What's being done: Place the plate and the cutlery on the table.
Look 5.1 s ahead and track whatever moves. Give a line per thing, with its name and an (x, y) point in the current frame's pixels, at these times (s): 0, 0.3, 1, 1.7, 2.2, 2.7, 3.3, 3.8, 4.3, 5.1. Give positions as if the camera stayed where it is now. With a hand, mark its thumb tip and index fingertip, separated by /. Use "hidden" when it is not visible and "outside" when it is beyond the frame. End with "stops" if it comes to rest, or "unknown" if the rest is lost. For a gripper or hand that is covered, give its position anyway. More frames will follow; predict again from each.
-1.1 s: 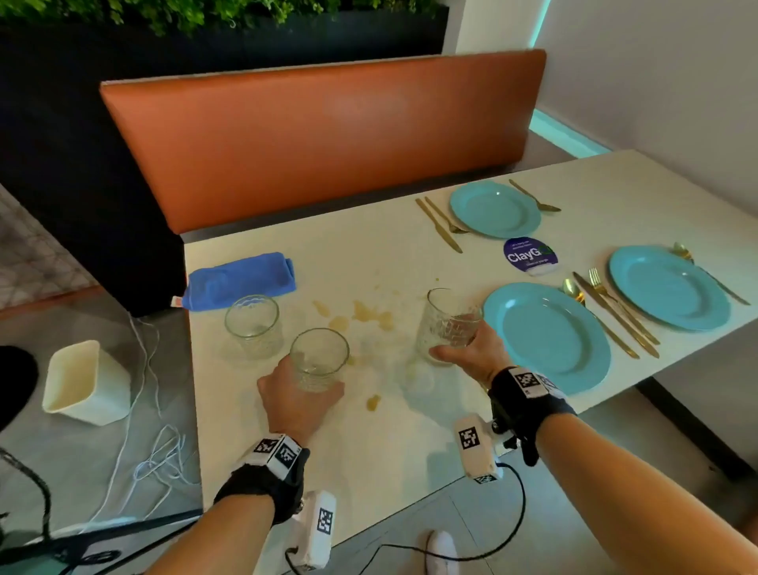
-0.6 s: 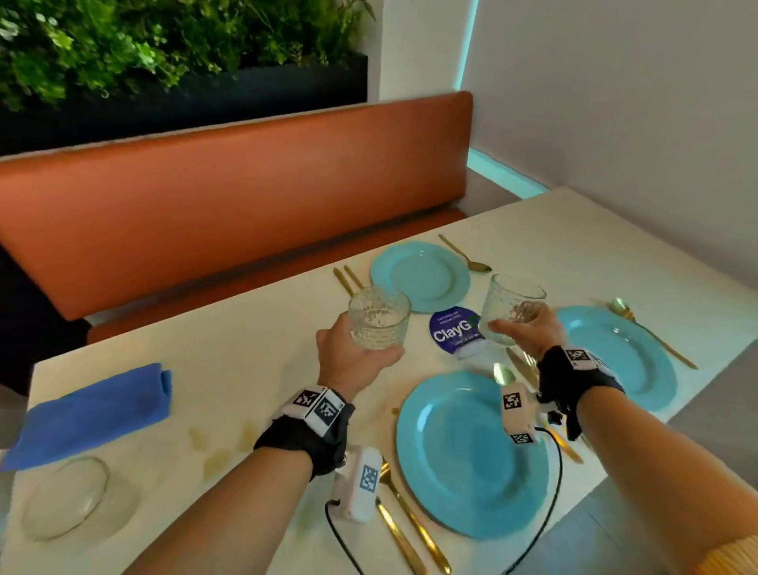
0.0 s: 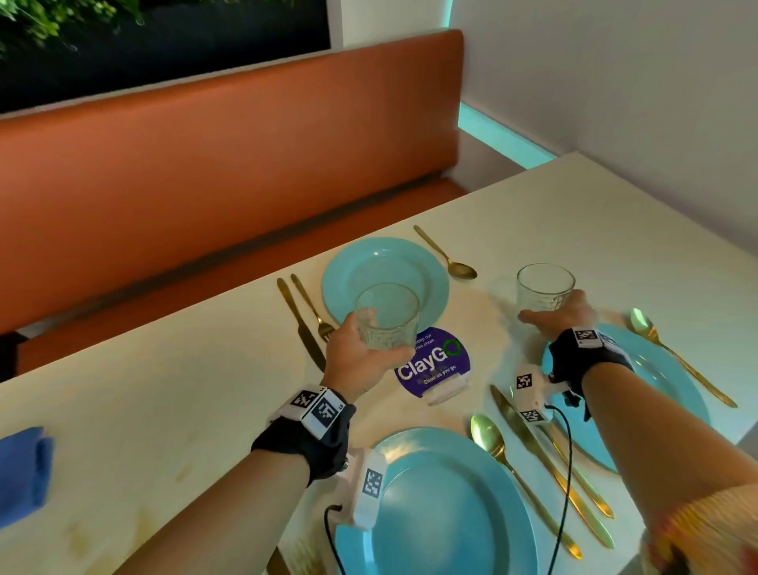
clear textured drinking glass: (387, 317) (394, 315) (443, 342) stops
clear textured drinking glass: outside outside outside outside outside outside outside (311, 408) (357, 400) (333, 414)
left hand: (411, 348)/(378, 313) (416, 351)/(387, 316) (460, 378)/(432, 334) (403, 408)/(358, 354) outside outside outside (74, 448)/(80, 433) (200, 420)/(196, 405) (171, 468)/(172, 446)
right hand: (519, 314)/(563, 302) (523, 309)/(566, 299) (538, 333)/(597, 306) (528, 358)/(584, 317) (194, 549)/(254, 467) outside outside/(30, 563) (296, 430)/(348, 386) (337, 424)/(383, 381) (356, 467)/(408, 403)

